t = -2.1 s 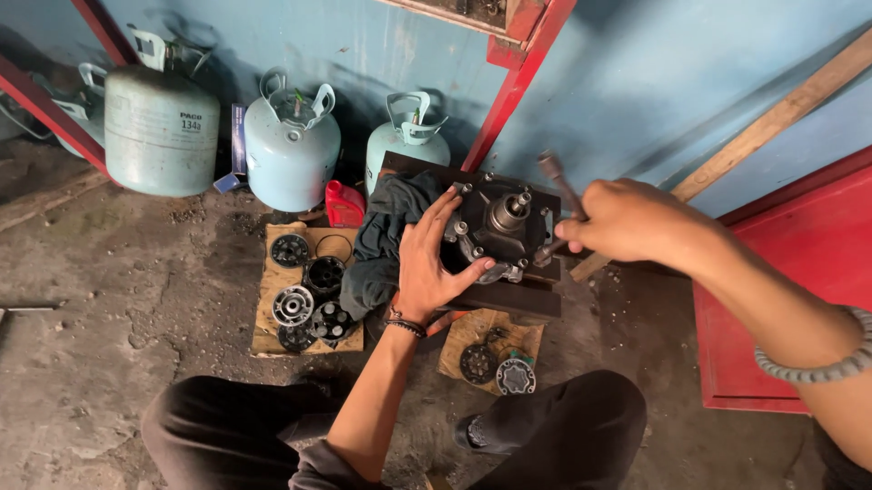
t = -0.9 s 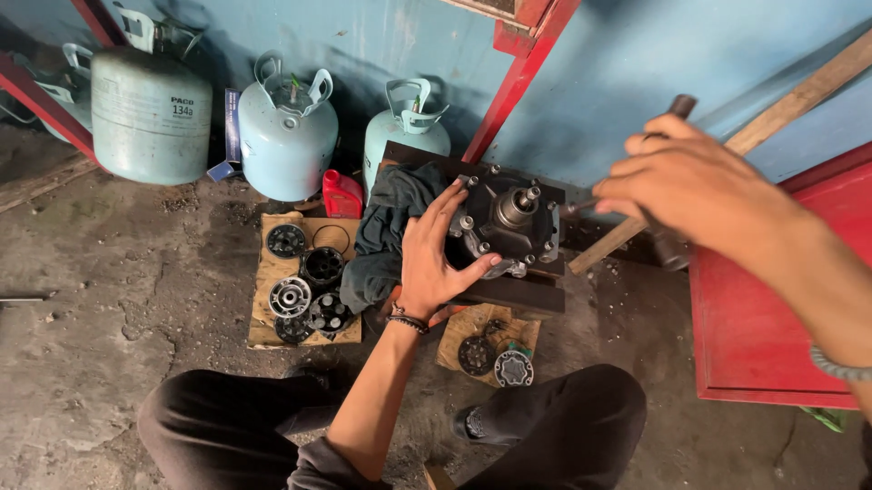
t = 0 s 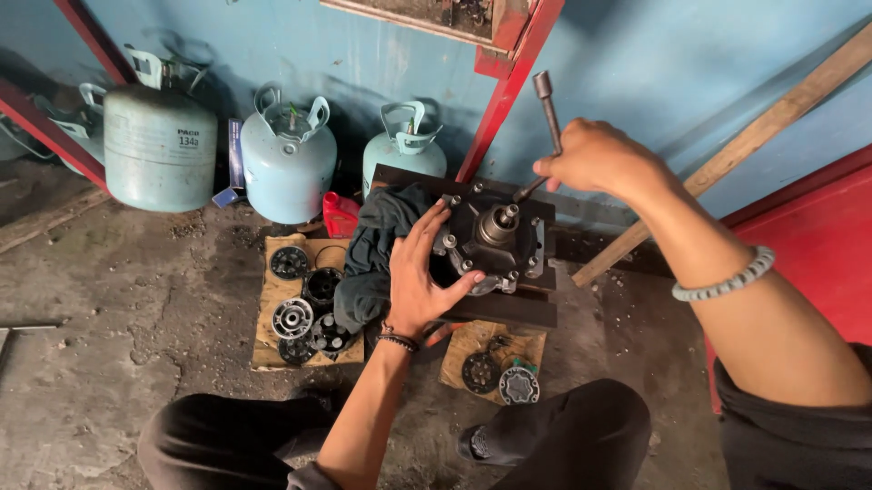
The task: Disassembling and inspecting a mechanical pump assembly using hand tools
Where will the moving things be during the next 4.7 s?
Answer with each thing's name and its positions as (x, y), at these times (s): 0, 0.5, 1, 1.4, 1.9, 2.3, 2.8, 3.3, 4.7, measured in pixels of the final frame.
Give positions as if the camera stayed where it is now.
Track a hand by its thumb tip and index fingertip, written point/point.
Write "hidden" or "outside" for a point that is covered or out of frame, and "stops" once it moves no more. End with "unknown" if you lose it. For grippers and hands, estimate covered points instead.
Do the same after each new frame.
Y-shaped socket wrench: (559, 155) (546, 160) (567, 151) (498, 144) (473, 154) (496, 154) (605, 132) (623, 255) (479, 150)
left hand: (487, 276)/(451, 209) (490, 275)/(451, 209) (489, 277)/(452, 212) (489, 279)/(450, 210) (485, 278)/(439, 206) (486, 280)/(444, 209) (453, 251)/(448, 206) (457, 199)/(448, 199) (442, 199)/(460, 184)
right hand: (538, 169)/(560, 190) (535, 176)/(556, 187) (540, 182)/(558, 173) (483, 160)/(502, 178) (461, 177)/(481, 186) (482, 186)/(491, 176) (561, 137)/(564, 132) (608, 241)/(597, 242) (475, 174)/(495, 179)

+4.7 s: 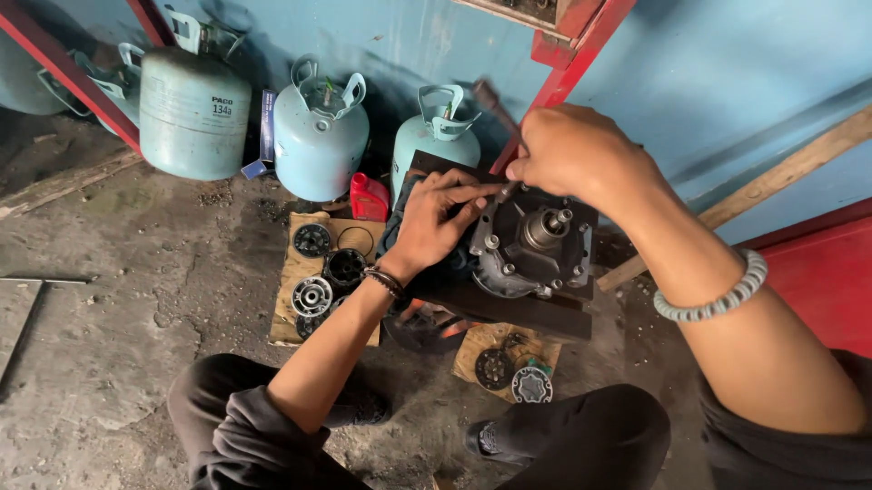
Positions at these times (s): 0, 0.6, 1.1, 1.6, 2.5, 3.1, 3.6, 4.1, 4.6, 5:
Y-shaped socket wrench: (525, 150) (536, 142) (541, 161) (541, 160) (548, 140) (593, 132) (702, 232) (682, 299) (647, 291) (630, 243)
left hand: (481, 197)/(501, 184) (492, 196)/(508, 178) (499, 199)/(513, 182) (505, 201)/(508, 185) (503, 196)/(510, 184) (499, 205)/(513, 192) (502, 206)/(505, 196) (500, 248)/(516, 223) (508, 216)/(515, 201) (519, 199)/(521, 193)
right hand: (518, 175)/(538, 181) (526, 169)/(531, 168) (512, 186)/(543, 179) (570, 111)/(577, 99) (537, 168)/(554, 172) (611, 156)/(549, 150) (680, 241)/(660, 217) (654, 282)/(646, 263) (615, 279)/(616, 257) (599, 235)/(598, 219)

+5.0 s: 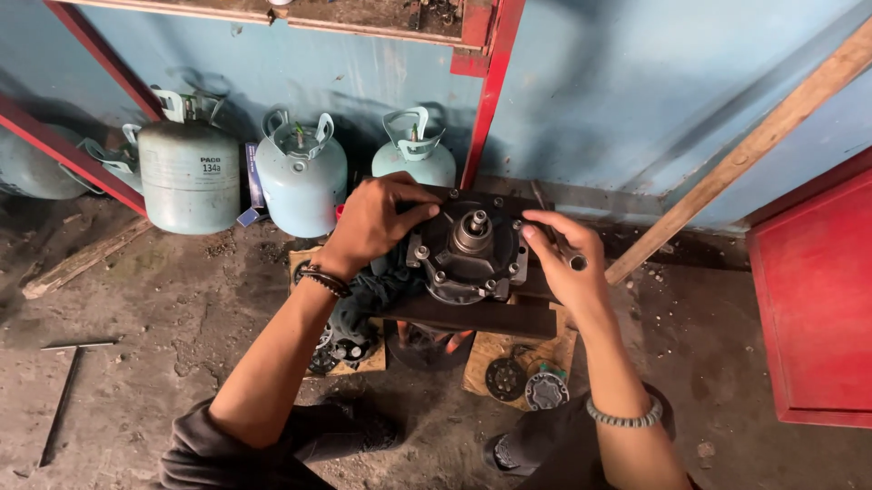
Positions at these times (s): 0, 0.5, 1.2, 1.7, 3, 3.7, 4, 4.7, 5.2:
Y-shaped socket wrench: (557, 237) (551, 219) (556, 174) (539, 175) (551, 175) (553, 177) (561, 172) (555, 189) (541, 184)
metal pump assembly with shaft: (470, 248) (470, 248) (466, 247) (463, 247) (459, 246) (462, 244) (462, 243) (449, 251) (450, 252)
left hand: (435, 211)/(440, 206) (438, 214)/(437, 204) (432, 213)/(431, 206) (429, 210)/(428, 204) (423, 209)/(422, 205) (427, 205)/(427, 202) (426, 204)/(426, 202) (416, 211)/(417, 208) (415, 211)/(417, 210)
right hand: (526, 234)/(523, 218) (518, 225)/(516, 222) (535, 200)/(547, 205) (528, 206)/(540, 212) (520, 138)/(549, 183) (521, 180)/(527, 200) (528, 185)/(525, 197) (523, 219)/(538, 218) (518, 226)/(534, 213)

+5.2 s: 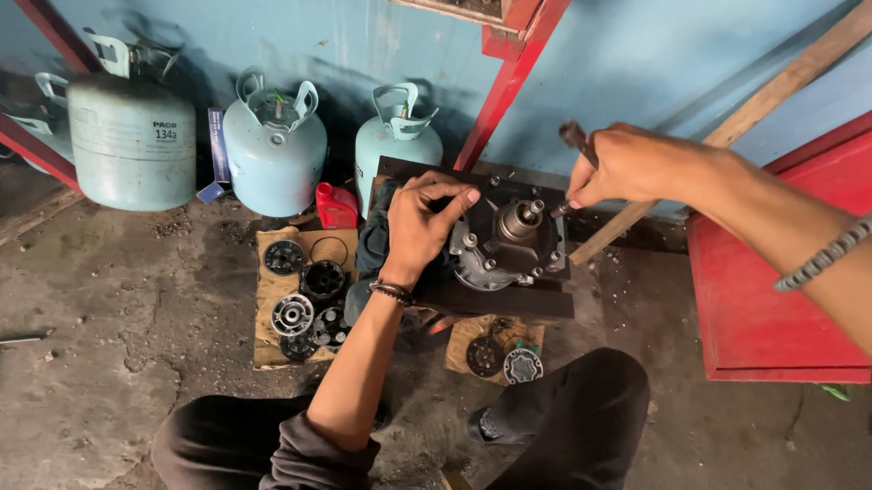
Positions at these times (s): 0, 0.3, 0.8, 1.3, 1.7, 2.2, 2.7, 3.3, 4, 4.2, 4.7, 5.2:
Y-shaped socket wrench: (597, 170) (602, 186) (671, 179) (591, 241) (595, 238) (646, 188) (579, 156) (604, 168) (579, 339) (541, 366) (524, 355) (510, 353)
left hand: (476, 195)/(474, 193) (476, 197)/(476, 195) (482, 212)/(477, 181) (523, 278)/(503, 174) (522, 281)/(504, 180) (523, 285)/(501, 183) (521, 286)/(496, 187) (520, 282)/(498, 185) (514, 279)/(480, 178) (514, 277)/(483, 184) (500, 278)/(477, 192) (497, 280)/(475, 191)
right hand: (573, 211)/(584, 198) (601, 200)/(587, 202) (636, 184)/(627, 150) (549, 261)/(568, 203) (545, 258)/(566, 189) (609, 196)/(602, 196) (571, 194)/(580, 201) (580, 195)/(602, 190) (559, 321)/(556, 301) (520, 343)/(521, 326) (501, 330)/(504, 311) (484, 339)/(485, 320)

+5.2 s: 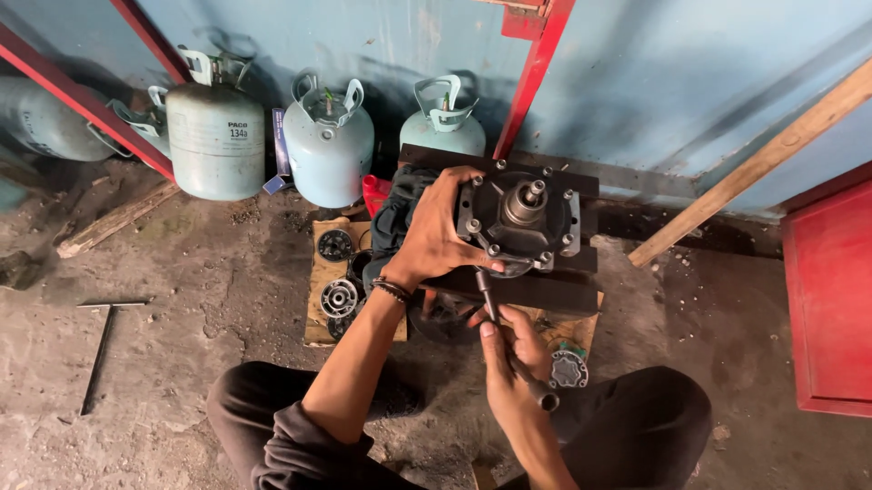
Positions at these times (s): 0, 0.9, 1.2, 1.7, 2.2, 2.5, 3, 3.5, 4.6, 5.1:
Y-shaped socket wrench: (507, 347) (528, 366) (531, 367) (538, 371) (625, 340) (625, 336) (667, 332) (583, 110) (536, 104) (542, 104)
metal pump assembly with shaft: (519, 219) (520, 212) (521, 212) (524, 211) (532, 214) (538, 213) (532, 216) (519, 211) stops
left hand: (500, 271)/(479, 178) (493, 255)/(474, 177) (493, 255)/(476, 179) (498, 252)/(482, 176) (499, 263)/(495, 162) (500, 198)/(507, 152) (501, 165)/(509, 159) (488, 157)/(500, 155) (479, 169)/(500, 153) (475, 170)/(498, 157)
right hand: (480, 330)/(484, 310) (503, 351)/(505, 334) (509, 352)/(510, 336) (517, 361)/(518, 342) (591, 325)/(596, 299) (595, 326)/(597, 301) (641, 320)/(637, 300) (552, 138)/(558, 139) (538, 136)/(532, 134) (523, 142)/(534, 119)

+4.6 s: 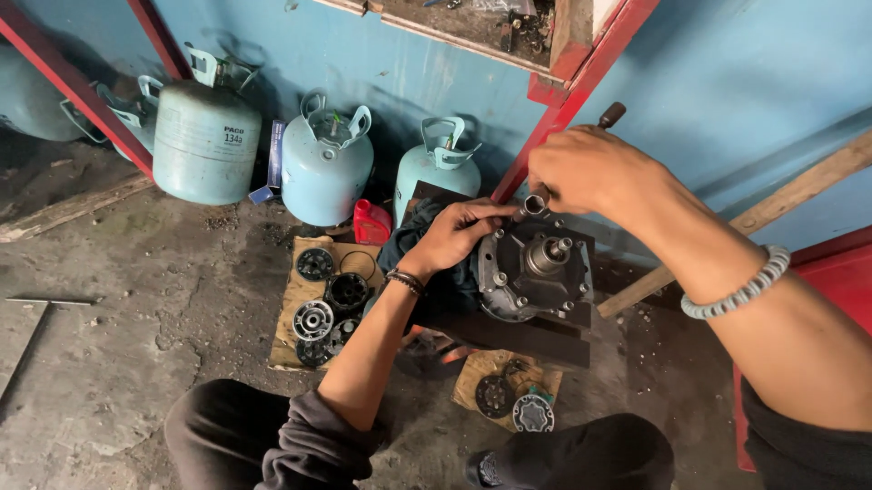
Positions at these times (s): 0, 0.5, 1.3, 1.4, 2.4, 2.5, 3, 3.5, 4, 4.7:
Y-shaped socket wrench: (559, 171) (565, 174) (548, 170) (558, 179) (556, 185) (562, 179) (558, 172) (565, 177) (548, 165) (577, 190)
left hand: (498, 223)/(520, 211) (494, 223)/(517, 214) (493, 222)/(520, 217) (492, 223)/(519, 218) (493, 225)/(517, 217) (493, 225)/(517, 218) (498, 225)/(522, 217) (545, 209)/(558, 183) (542, 205)/(545, 217) (524, 265)/(539, 217)
right hand: (556, 201)/(551, 198) (544, 205)/(554, 185) (539, 202)/(552, 218) (543, 210)/(555, 211) (546, 192)/(560, 193) (550, 197)/(568, 199) (542, 204)/(559, 221) (541, 197)/(569, 191) (605, 158)/(535, 160) (547, 219)/(569, 183)

